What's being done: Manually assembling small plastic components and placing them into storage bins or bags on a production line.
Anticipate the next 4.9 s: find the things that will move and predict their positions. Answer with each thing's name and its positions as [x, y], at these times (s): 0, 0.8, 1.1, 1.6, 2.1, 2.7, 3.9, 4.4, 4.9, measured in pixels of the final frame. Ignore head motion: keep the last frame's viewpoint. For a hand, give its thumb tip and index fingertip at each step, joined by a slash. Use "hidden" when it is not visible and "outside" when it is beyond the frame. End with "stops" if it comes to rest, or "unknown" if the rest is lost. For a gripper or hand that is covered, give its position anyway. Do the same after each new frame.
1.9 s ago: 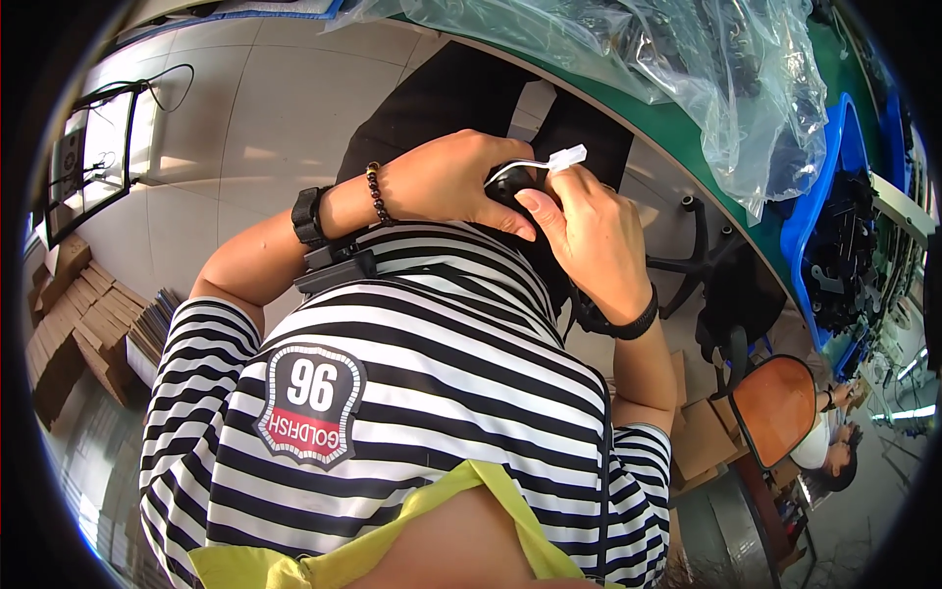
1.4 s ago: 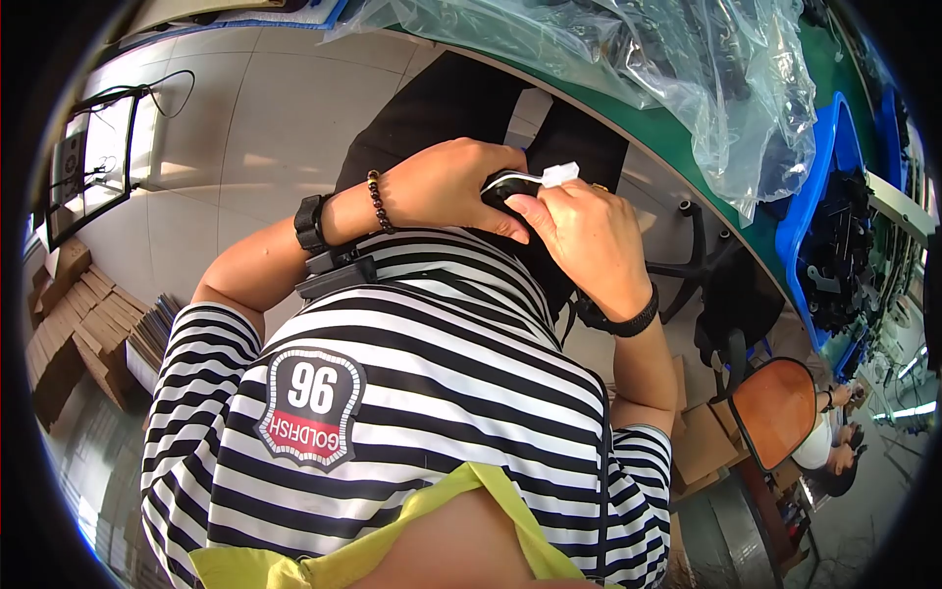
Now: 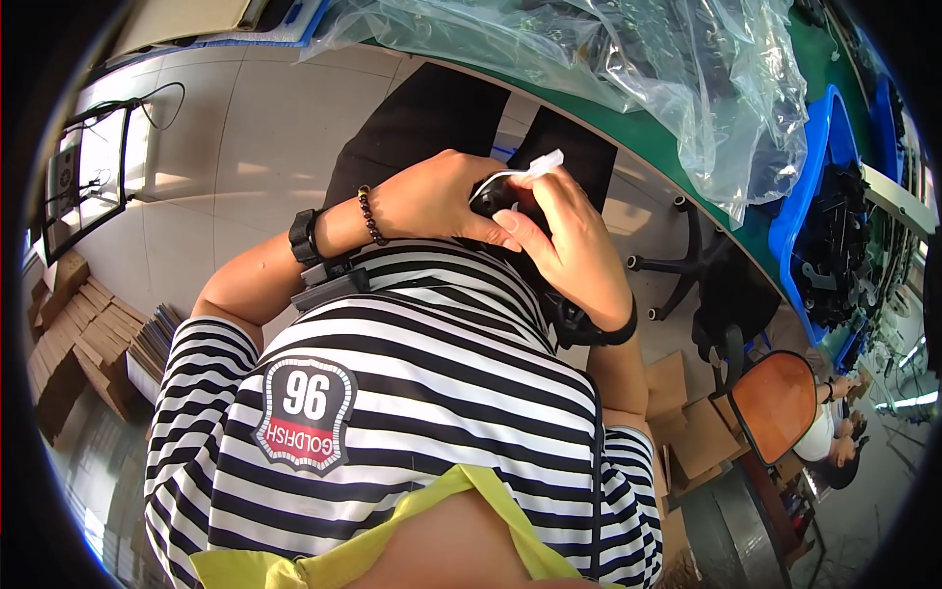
black plastic housing with white wire: [496, 199] [496, 197] [498, 199] [501, 204] [501, 202] [495, 206] [482, 195] [477, 181] [472, 182]
left hand: [512, 245]/[512, 192] [513, 243]/[510, 192] [512, 246]/[510, 193] [513, 253]/[510, 195] [512, 250]/[510, 197] [510, 256]/[508, 203] [489, 235]/[494, 185] [487, 233]/[496, 180] [477, 228]/[490, 180]
right hand: [505, 206]/[515, 181] [502, 208]/[516, 184] [503, 207]/[517, 184] [501, 218]/[519, 189] [506, 208]/[522, 182] [501, 220]/[518, 191] [482, 210]/[497, 181] [488, 204]/[498, 173] [482, 200]/[494, 176]

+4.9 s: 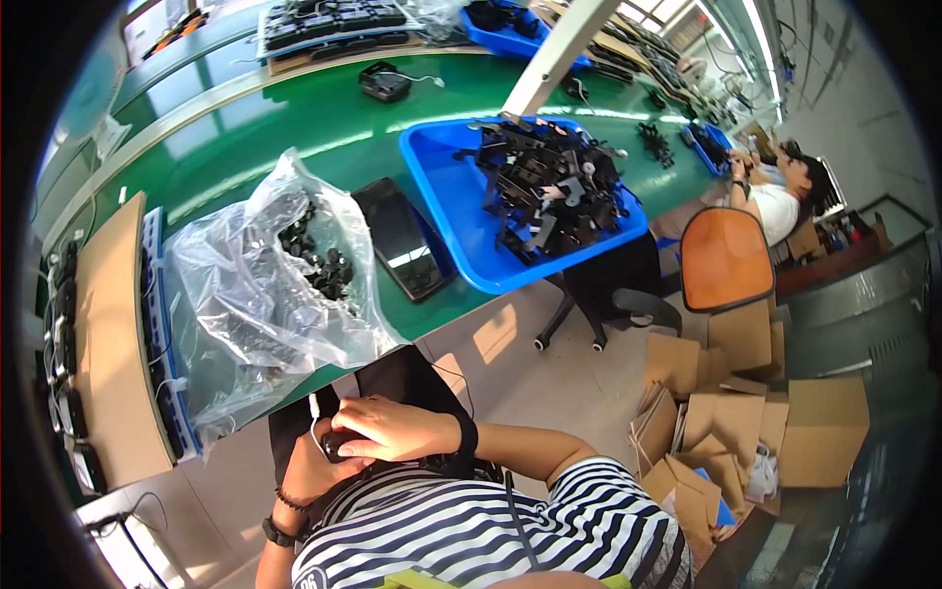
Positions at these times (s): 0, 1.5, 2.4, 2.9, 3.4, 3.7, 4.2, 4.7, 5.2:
black plastic housing with white wire: [340, 443] [350, 433] [360, 438] [368, 424] [400, 407] [381, 430] [353, 444] [361, 432] [371, 429]
left hand: [369, 464]/[353, 431] [377, 458]/[359, 416] [365, 446]/[356, 427] [354, 457]/[352, 448] [333, 492]/[337, 476] [347, 458]/[345, 410] [353, 445]/[361, 424] [359, 432]/[366, 419] [371, 426]/[375, 412]
right hand: [350, 449]/[345, 430] [357, 441]/[349, 420] [361, 458]/[347, 442] [371, 432]/[357, 417] [399, 432]/[393, 393] [383, 449]/[379, 414] [400, 401]/[395, 383] [339, 268]/[330, 249] [334, 270]/[328, 258]

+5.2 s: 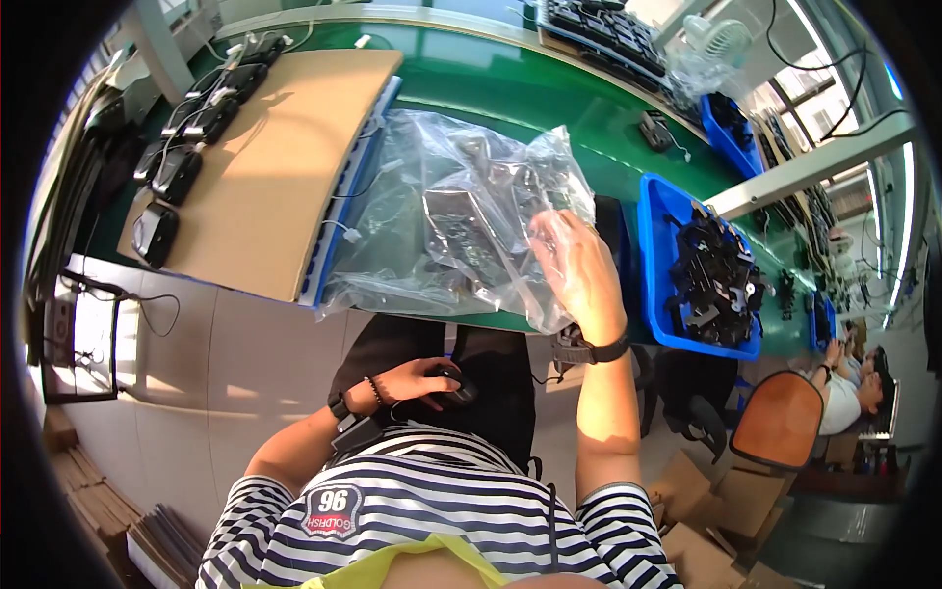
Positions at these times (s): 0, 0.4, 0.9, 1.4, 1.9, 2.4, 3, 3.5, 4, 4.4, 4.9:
black plastic housing with white wire: [449, 386] [452, 384] [451, 382] [456, 385] [466, 377] [466, 390] [464, 389] [454, 389] [453, 392] [456, 390] [463, 393]
small black plastic part: hidden hidden [561, 364] [524, 373] [502, 379] [488, 394] hidden hidden hidden hidden hidden
left hand: [455, 383]/[459, 374] [458, 384]/[460, 378] [458, 385]/[456, 374] [461, 387]/[458, 376] [464, 383]/[464, 369] [477, 396]/[467, 377] [465, 397]/[462, 378] [456, 393]/[454, 379] [457, 403]/[457, 383] [461, 401]/[459, 381] [466, 405]/[462, 380]
right hand: [539, 242]/[541, 229] [540, 245]/[543, 232] [586, 366]/[578, 349] [486, 387]/[471, 378] [509, 376]/[504, 369] [491, 402]/[491, 388] [482, 400]/[487, 389] [482, 404]/[485, 394] [474, 399]/[482, 391] [469, 389]/[481, 382] [479, 403]/[488, 395]

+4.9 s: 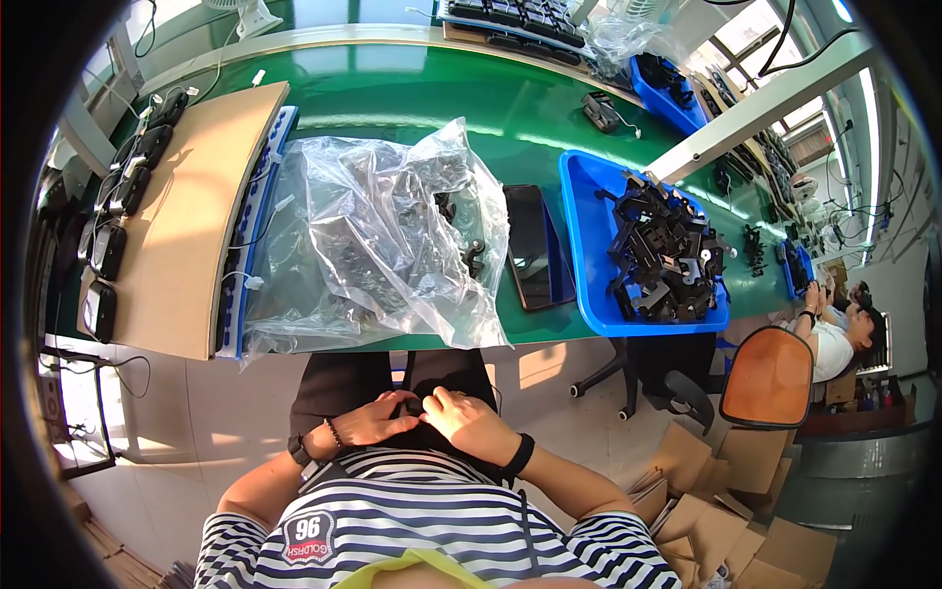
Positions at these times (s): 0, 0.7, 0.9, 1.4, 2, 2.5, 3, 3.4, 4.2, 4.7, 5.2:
right hand: [427, 418]/[435, 408] [426, 415]/[433, 405] [425, 415]/[434, 406] [425, 422]/[433, 406] [419, 421]/[427, 404] [431, 412]/[432, 395] [430, 411]/[434, 398] [429, 407]/[433, 395] [423, 407]/[422, 391] [425, 412]/[423, 397] [435, 407]/[434, 392]

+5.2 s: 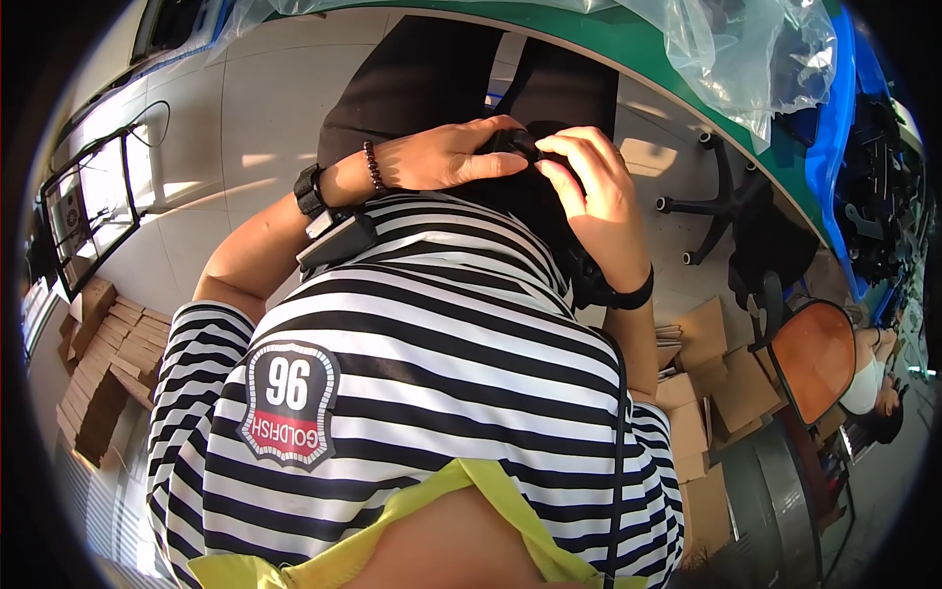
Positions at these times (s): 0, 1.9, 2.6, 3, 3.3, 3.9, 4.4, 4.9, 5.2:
black plastic housing with white wire: [512, 149] [526, 167] [527, 167] [527, 163] [524, 164] [528, 166] stops
left hand: [521, 162]/[523, 132] [533, 196]/[530, 158] [528, 198]/[528, 157] [527, 194]/[528, 153] [530, 195]/[527, 155] [527, 199]/[533, 157] stops
right hand: [543, 161]/[549, 138] [542, 182]/[550, 159] [539, 182]/[557, 173] [541, 179]/[557, 167] [539, 183]/[556, 167] [540, 184]/[556, 168] [540, 184]/[549, 159] stops

